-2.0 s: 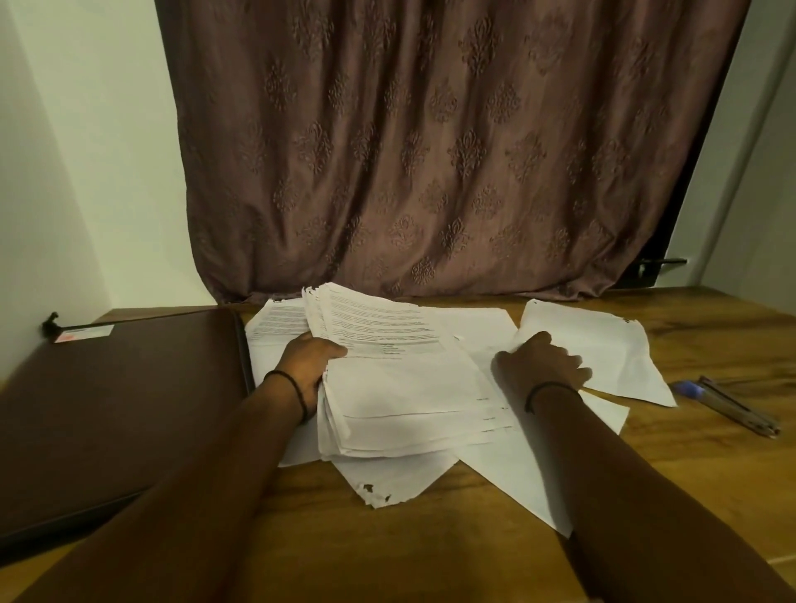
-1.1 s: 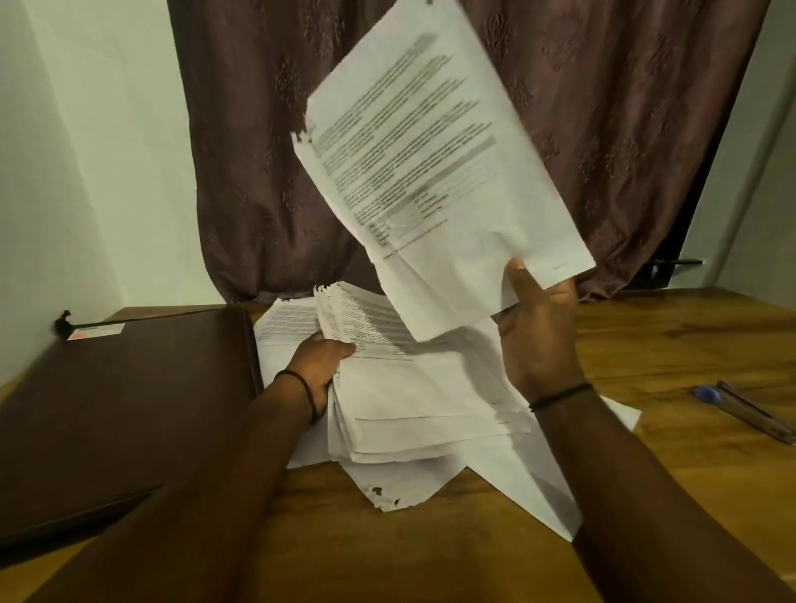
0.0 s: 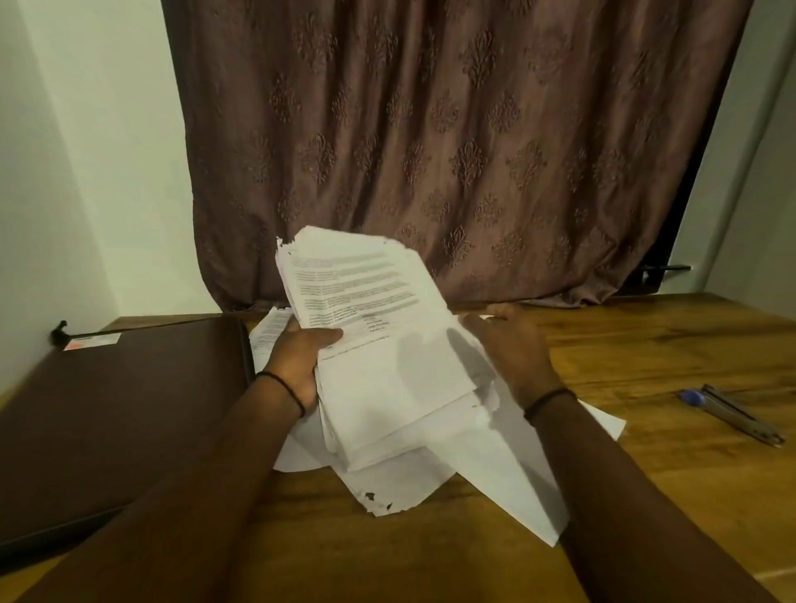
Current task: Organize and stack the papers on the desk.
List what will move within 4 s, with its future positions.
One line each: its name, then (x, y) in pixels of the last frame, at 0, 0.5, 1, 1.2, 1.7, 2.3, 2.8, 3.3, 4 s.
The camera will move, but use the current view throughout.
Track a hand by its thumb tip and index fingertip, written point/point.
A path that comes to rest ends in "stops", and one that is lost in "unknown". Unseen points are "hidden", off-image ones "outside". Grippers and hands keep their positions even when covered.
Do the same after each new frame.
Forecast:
thick stack of printed papers: (379, 348) (460, 229) (464, 258) (463, 309) (666, 358) (631, 387) (672, 387) stops
printed sheets with torn corners: (267, 333) (267, 333) (267, 333) (267, 333) (267, 333) (267, 333) (267, 333) (320, 349) (371, 262)
left hand: (345, 338)/(336, 303) (411, 206)/(407, 173) (425, 193)/(423, 166) (447, 323)/(434, 287) (629, 338)/(624, 324) (576, 352)/(587, 358) (356, 360)/(351, 359) (275, 356)/(265, 342) (302, 289)/(299, 301)
right hand: (454, 313)/(473, 317) (529, 196)/(539, 167) (546, 230)/(554, 196) (522, 345)/(522, 312) (790, 347)/outside (726, 353)/(725, 349) (450, 372)/(458, 377) (340, 342)/(357, 351) (430, 305)/(427, 308)

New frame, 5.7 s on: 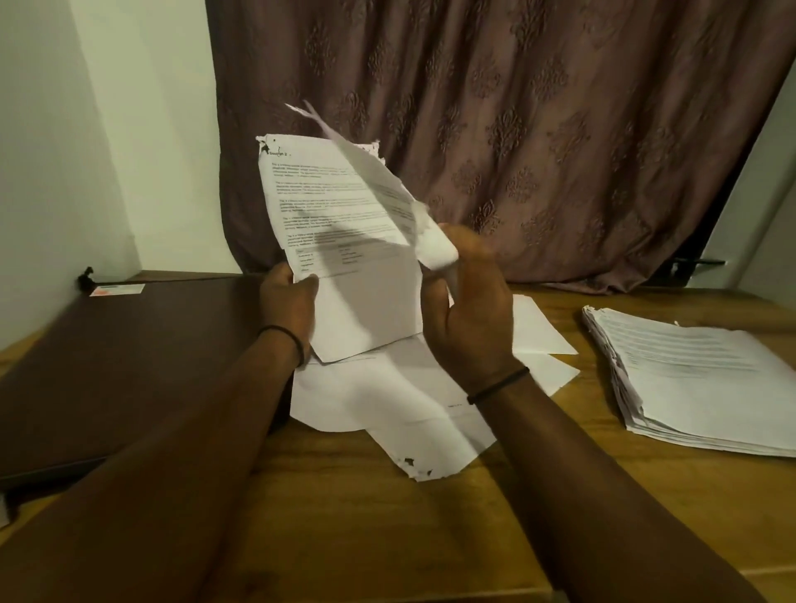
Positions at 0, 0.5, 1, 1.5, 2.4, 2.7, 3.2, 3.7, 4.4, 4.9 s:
printed sheets with torn corners: (342, 255) (372, 285) (407, 320) (381, 289) (293, 254) (309, 256) (293, 250) (291, 243) (384, 296) (300, 258)
printed sheet with torn corners: (386, 193) (414, 274) (413, 318) hidden hidden hidden hidden hidden hidden hidden
printed sheet with ragged top edge: (336, 395) (336, 395) (336, 395) (336, 395) (438, 311) (477, 216) (501, 193) (453, 210) (391, 297) hidden
right hand: (429, 258)/(445, 227) (505, 251)/(505, 245) (481, 267)/(504, 267) (448, 286)/(445, 309) (499, 308)/(501, 303) (535, 254)/(521, 264) (530, 247)/(518, 250) (493, 257)/(481, 262) (450, 282)/(475, 284) (424, 345)/(469, 321)

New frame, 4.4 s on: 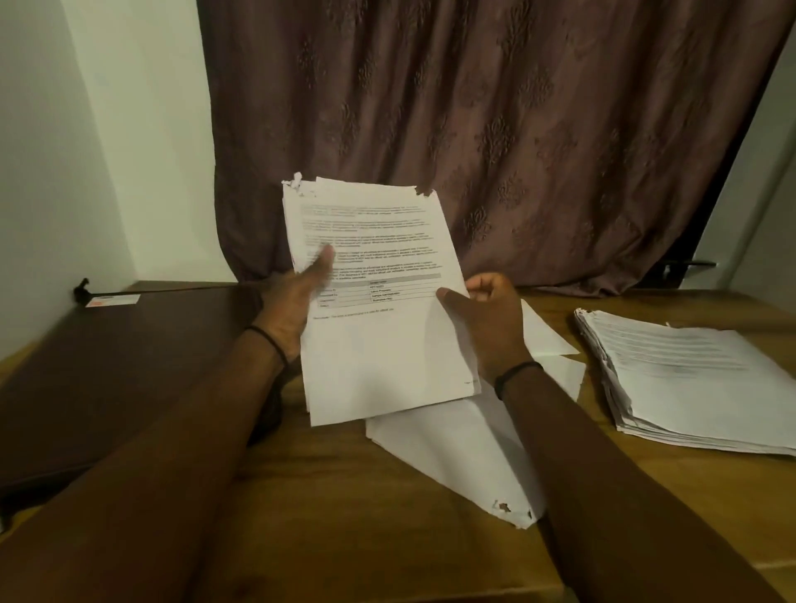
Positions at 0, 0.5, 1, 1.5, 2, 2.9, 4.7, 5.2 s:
printed sheets with torn corners: (377, 302) (294, 266) (304, 273) (302, 271) (281, 241) (401, 331) hidden (388, 332)
printed sheet with dangling torn corner: (541, 333) (541, 333) (480, 323) (485, 322) (481, 192) (422, 315) hidden hidden
worn printed sheet: hidden hidden hidden hidden (441, 322) (441, 322) (362, 283) (393, 322)
left hand: (334, 253)/(350, 252) (256, 273)/(253, 259) (269, 279)/(265, 263) (266, 278)/(261, 262) (260, 262)/(248, 242) (369, 293)/(383, 281) unknown
right hand: (440, 287)/(465, 288) (417, 349)/(462, 325) (395, 350)/(453, 333) (450, 330)/(459, 333) (514, 229)/(510, 223) (481, 262)/(498, 272) (459, 238)/(438, 231) (473, 260)/(488, 289)

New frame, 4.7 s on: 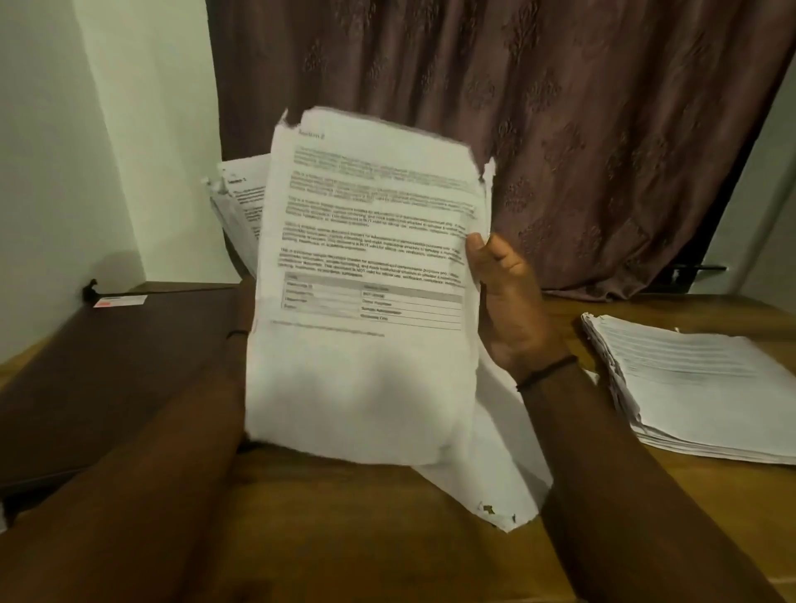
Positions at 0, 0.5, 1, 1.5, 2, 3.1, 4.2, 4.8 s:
printed sheets with torn corners: hidden (392, 335) (352, 307) (347, 297) (377, 326) (399, 357) (436, 256) (438, 258)
worn printed sheet: (367, 286) (398, 325) hidden hidden hidden hidden hidden hidden
printed title sheet with holed corner: (500, 460) (500, 460) (500, 460) (473, 402) (471, 259) (410, 356) hidden hidden
right hand: (465, 242)/(443, 234) (479, 263)/(494, 293) (435, 369)/(479, 350) (489, 323)/(508, 317) (487, 243)/(505, 246) (448, 308)/(446, 306) (496, 192)/(490, 185) (498, 242)/(493, 231)

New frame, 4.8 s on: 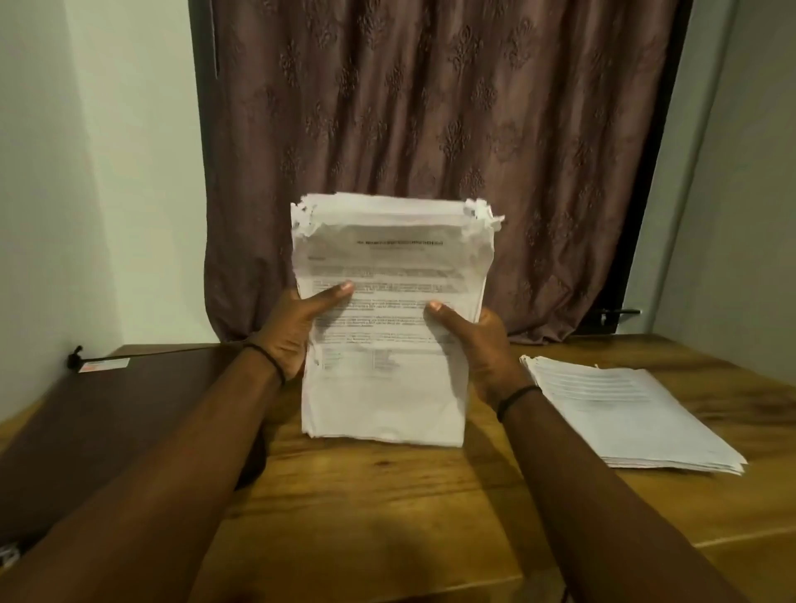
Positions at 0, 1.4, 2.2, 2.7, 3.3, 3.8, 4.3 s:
thick stack of printed papers: (632, 414) (632, 414) (537, 339) (348, 270) (386, 336) (393, 334) (394, 334)
printed sheets with torn corners: (389, 321) (593, 416) hidden hidden hidden hidden hidden
left hand: (355, 287)/(357, 278) (567, 395)/(543, 395) (509, 336)/(518, 336) (314, 284)/(330, 277) (346, 319)/(347, 302) (338, 264)/(340, 253) (364, 336)/(362, 313)
right hand: (433, 308)/(431, 299) (638, 401)/(661, 402) (589, 321)/(592, 311) (382, 259)/(381, 240) (424, 318)/(426, 300) (434, 276)/(441, 262) (416, 360)/(419, 339)

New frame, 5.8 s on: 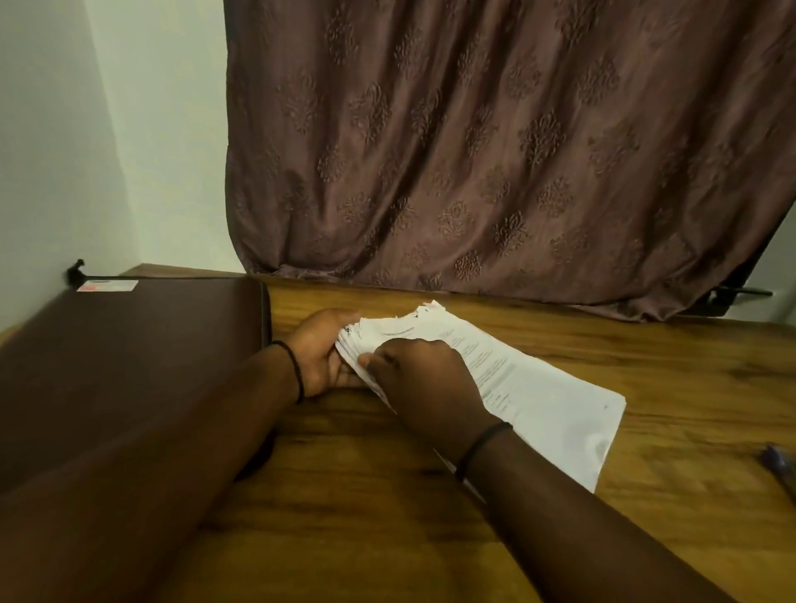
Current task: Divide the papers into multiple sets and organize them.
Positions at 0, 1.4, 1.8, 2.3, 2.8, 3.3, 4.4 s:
thick stack of printed papers: (498, 398) (494, 392) (491, 392) (509, 394) (498, 391) (517, 394) (510, 399)
left hand: (360, 318)/(385, 335) (358, 314)/(392, 327) (361, 311)/(394, 325) (364, 311)/(393, 324) (366, 314)/(395, 324) (367, 316)/(391, 326) (370, 347)/(401, 335)
right hand: (362, 351)/(385, 378) (358, 345)/(387, 344) (398, 327)/(394, 338) (433, 325)/(416, 318) (376, 347)/(391, 342) (432, 310)/(428, 333) (383, 363)/(400, 305)

